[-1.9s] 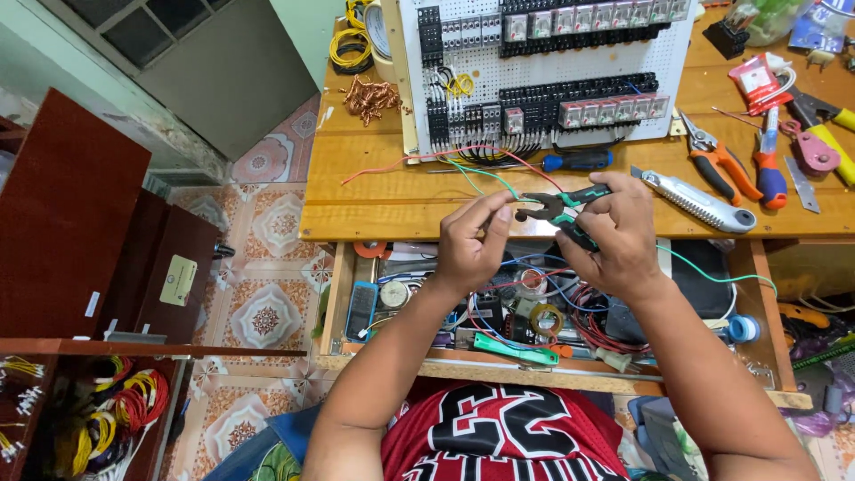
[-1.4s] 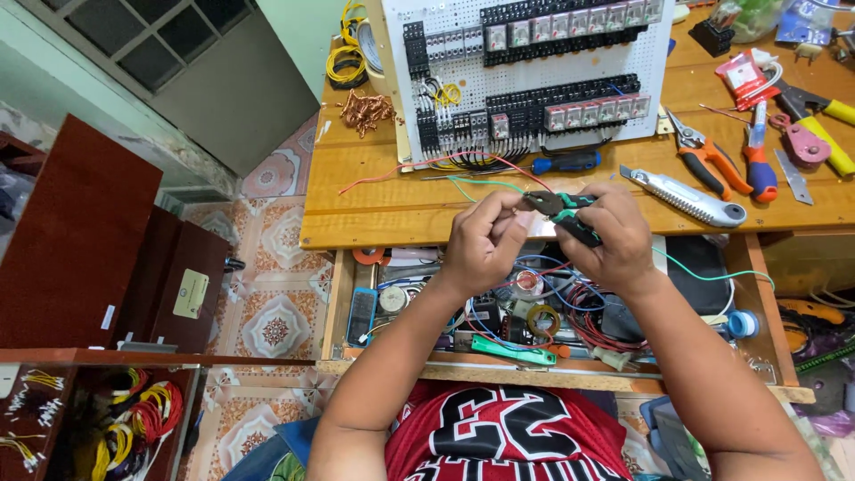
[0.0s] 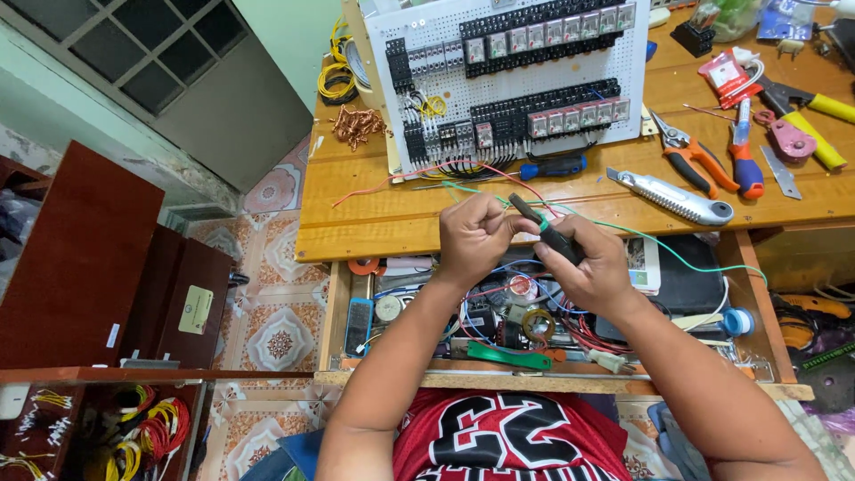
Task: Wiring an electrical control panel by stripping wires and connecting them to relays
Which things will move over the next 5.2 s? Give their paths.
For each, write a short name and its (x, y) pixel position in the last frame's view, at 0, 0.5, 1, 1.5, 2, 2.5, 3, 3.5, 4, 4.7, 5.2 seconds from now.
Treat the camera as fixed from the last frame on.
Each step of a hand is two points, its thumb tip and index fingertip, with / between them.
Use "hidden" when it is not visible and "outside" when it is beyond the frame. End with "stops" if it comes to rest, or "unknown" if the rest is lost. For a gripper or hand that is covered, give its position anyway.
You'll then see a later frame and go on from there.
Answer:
green and black pliers: (544, 228) (537, 228) (581, 201) (490, 207) (282, 135) (288, 139) (285, 100) (507, 155) (524, 199) (582, 176) (586, 173)
green insulated wire: (574, 214) (576, 217) (534, 207) (591, 214) (576, 202) (560, 198) (580, 204) (487, 206) (496, 202) (557, 152) (562, 154)
left hand: (536, 216)/(492, 232) (537, 220)/(492, 249) (489, 193)/(496, 203) (457, 199)/(468, 203) (444, 201)/(454, 207) (457, 202)/(465, 211) (466, 199)/(470, 211) (505, 232)/(502, 243) (526, 259)/(520, 267) (507, 221)/(513, 214) (512, 215)/(524, 213)
right hand: (538, 244)/(549, 243) (532, 243)/(537, 253) (572, 214)/(579, 224) (488, 224)/(500, 212) (300, 139)/(300, 131) (304, 133)/(310, 135) (292, 124)/(302, 121) (485, 184)/(510, 180) (499, 232)/(526, 223) (539, 202)/(569, 202) (541, 199)/(572, 200)

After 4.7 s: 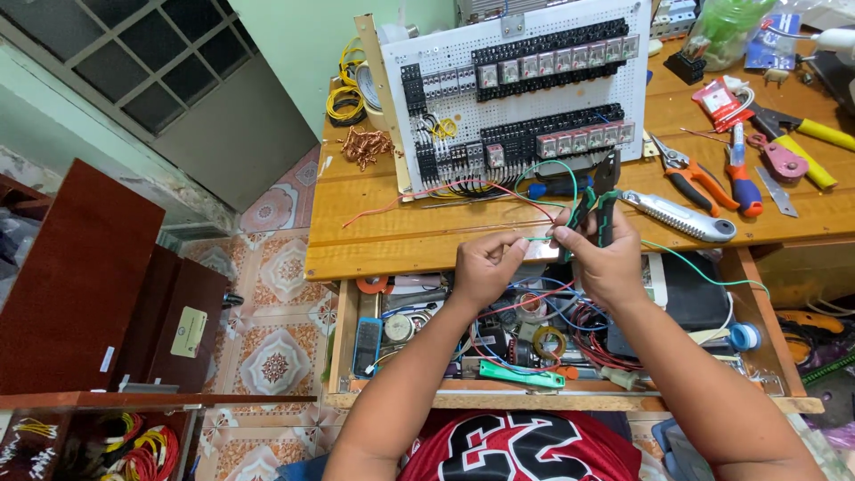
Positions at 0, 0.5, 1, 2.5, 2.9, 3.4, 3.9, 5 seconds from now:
green and black pliers: (598, 203) (603, 201) (610, 199) (549, 229) (544, 232) (543, 235) (545, 232) (531, 253)
green insulated wire: (572, 180) (579, 182) (583, 188) (512, 187) (513, 187) (516, 194) (527, 181) (540, 211)
left hand: (522, 247)/(528, 240) (529, 241)/(541, 240) (546, 265)/(550, 256) (501, 224)/(502, 214) (500, 225)/(501, 214) (506, 232)/(506, 217) (506, 234)/(506, 218) (494, 233)/(497, 230)
right hand: (556, 228)/(585, 228) (558, 225)/(589, 227) (562, 227)/(594, 230) (545, 247)/(566, 243) (540, 252)/(558, 244) (539, 247)/(557, 244) (547, 247)/(559, 241) (538, 266)/(542, 279)

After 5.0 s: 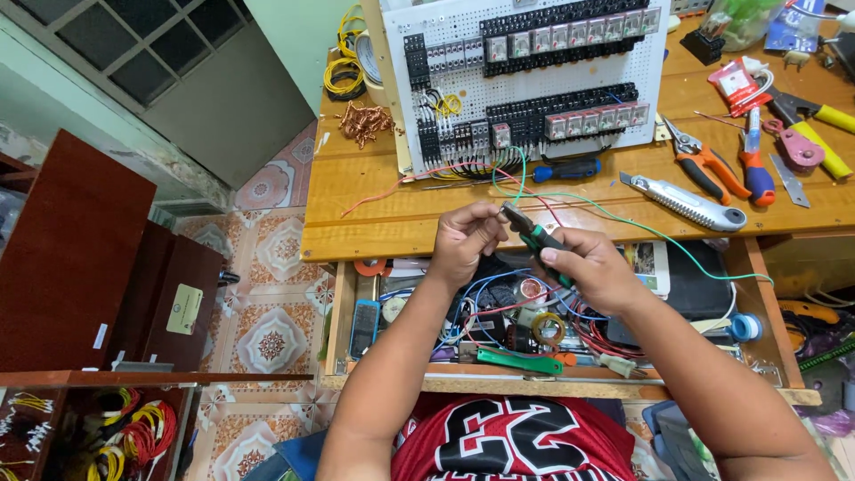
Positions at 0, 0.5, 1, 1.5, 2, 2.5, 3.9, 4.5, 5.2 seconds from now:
green and black pliers: (537, 239) (550, 229) (547, 229) (548, 229) (543, 229) (545, 223) (565, 207) (578, 196) (545, 223)
left hand: (499, 217)/(502, 214) (509, 210)/(512, 200) (501, 214)/(508, 213) (503, 214)/(513, 216) (499, 212)/(514, 211) (500, 212)/(512, 212) (508, 211)/(503, 221) (522, 226)/(516, 206) (501, 205)/(508, 207)
right hand: (543, 253)/(547, 266) (549, 243)/(557, 254) (547, 246)/(561, 245) (548, 246)/(560, 245) (540, 246)/(552, 246) (544, 240)/(561, 236) (557, 223)/(561, 228) (567, 212)/(577, 224) (544, 240)/(558, 232)

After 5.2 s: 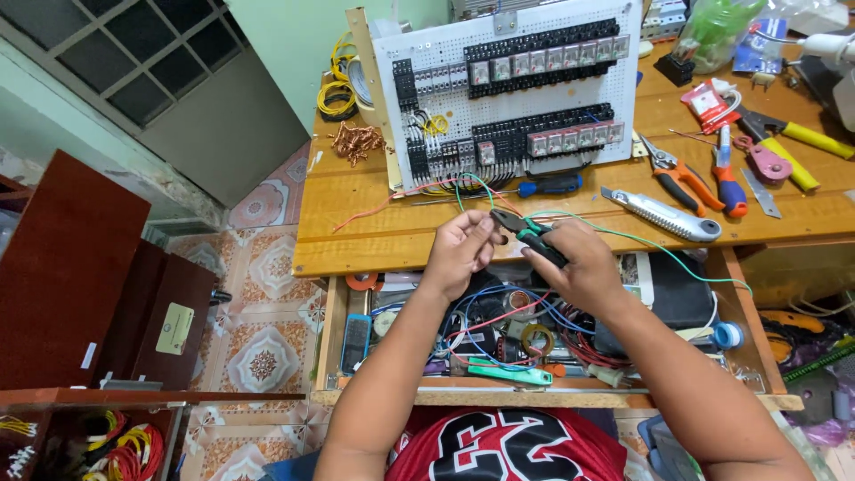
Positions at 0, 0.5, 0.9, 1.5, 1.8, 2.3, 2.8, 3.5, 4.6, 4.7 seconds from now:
green and black pliers: (530, 235) (526, 239) (524, 239) (525, 227) (532, 223) (526, 226) (519, 235) (529, 229) (554, 235) (560, 239)
green insulated wire: (548, 212) (550, 215) (566, 225) (524, 200) (530, 200) (523, 206) (516, 209) (478, 278) (442, 260) (437, 282)
left hand: (488, 219)/(495, 220) (484, 220)/(478, 242) (482, 222)/(467, 251) (499, 230)/(480, 260) (485, 216)/(491, 231) (465, 215)/(484, 223) (441, 203)/(458, 207) (431, 197)/(445, 203) (333, 209)/(343, 221) (321, 211)/(332, 222)
right hand: (530, 252)/(543, 244) (524, 254)/(535, 252) (517, 250)/(528, 252) (521, 244)/(528, 249) (528, 240)/(532, 246) (524, 244)/(531, 251) (516, 251)/(526, 256) (531, 246)/(541, 246) (565, 252)/(576, 257) (573, 258)/(582, 260)

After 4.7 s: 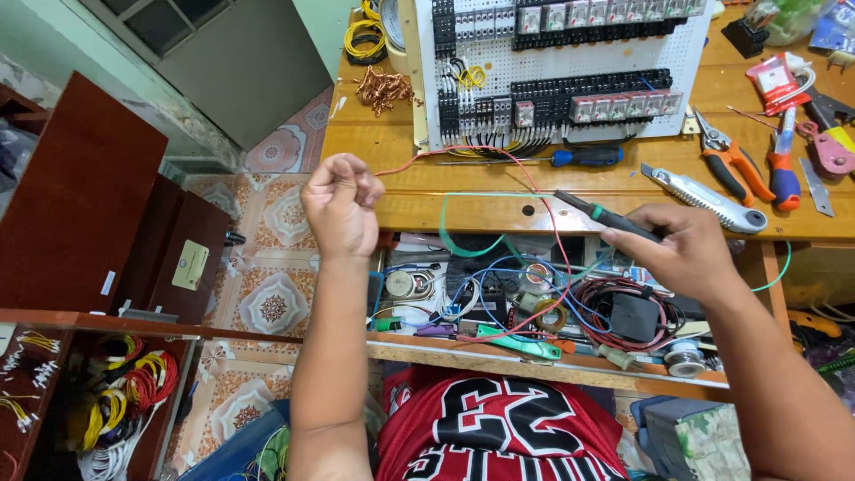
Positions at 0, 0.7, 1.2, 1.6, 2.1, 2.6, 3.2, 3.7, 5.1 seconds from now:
green and black pliers: (601, 215) (666, 270) (720, 271) (740, 240) (728, 177) (618, 205) (590, 188) (609, 192) (609, 192)
green insulated wire: (461, 247) (419, 236) (398, 224) (353, 178) (381, 177) (377, 189) (419, 194) (480, 227) (241, 251)
left hand: (346, 160)/(356, 174) (293, 171)/(277, 178) (225, 146)/(233, 158) (110, 73)/(123, 94) (299, 170)/(292, 171) (344, 100)/(330, 119) (444, 106)/(431, 124) (528, 162)/(514, 169) (96, 86)/(91, 152)
right hand: (608, 237)/(617, 240) (672, 295)/(678, 294) (723, 300)/(730, 292) (738, 272)/(741, 246) (717, 205)/(742, 193) (616, 229)/(637, 220) (584, 200)/(598, 182) (468, 204)/(455, 212) (611, 222)/(603, 217)

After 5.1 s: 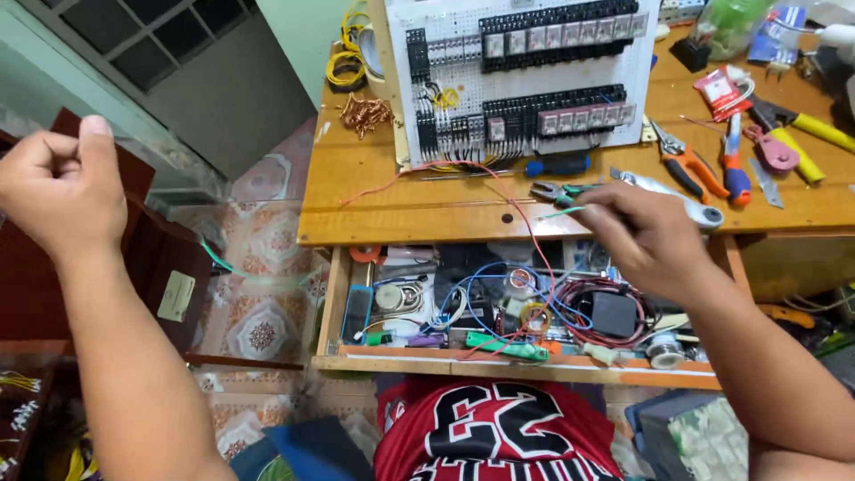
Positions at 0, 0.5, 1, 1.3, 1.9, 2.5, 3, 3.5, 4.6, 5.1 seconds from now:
green insulated wire: (234, 270) (233, 338) (232, 304) (212, 197) (435, 239) (565, 192) (503, 261) (535, 211) (537, 211) (527, 212)
left hand: (93, 116)/(86, 178) (137, 205)/(117, 190) (128, 194)/(104, 197) (142, 144)/(119, 144) (376, 124)/(354, 129) (452, 170)/(449, 159) (466, 190)/(467, 185) (542, 217)/(543, 204) (530, 215)/(537, 208) (530, 224)/(534, 227)
right hand: (584, 216)/(576, 214) (360, 150)/(365, 145) (287, 132)/(279, 123) (234, 137)/(208, 133) (491, 197)/(468, 197) (567, 199)/(561, 197) (551, 209)/(550, 208) (541, 217)/(538, 211) (546, 207)/(555, 206) (537, 229)/(532, 216)

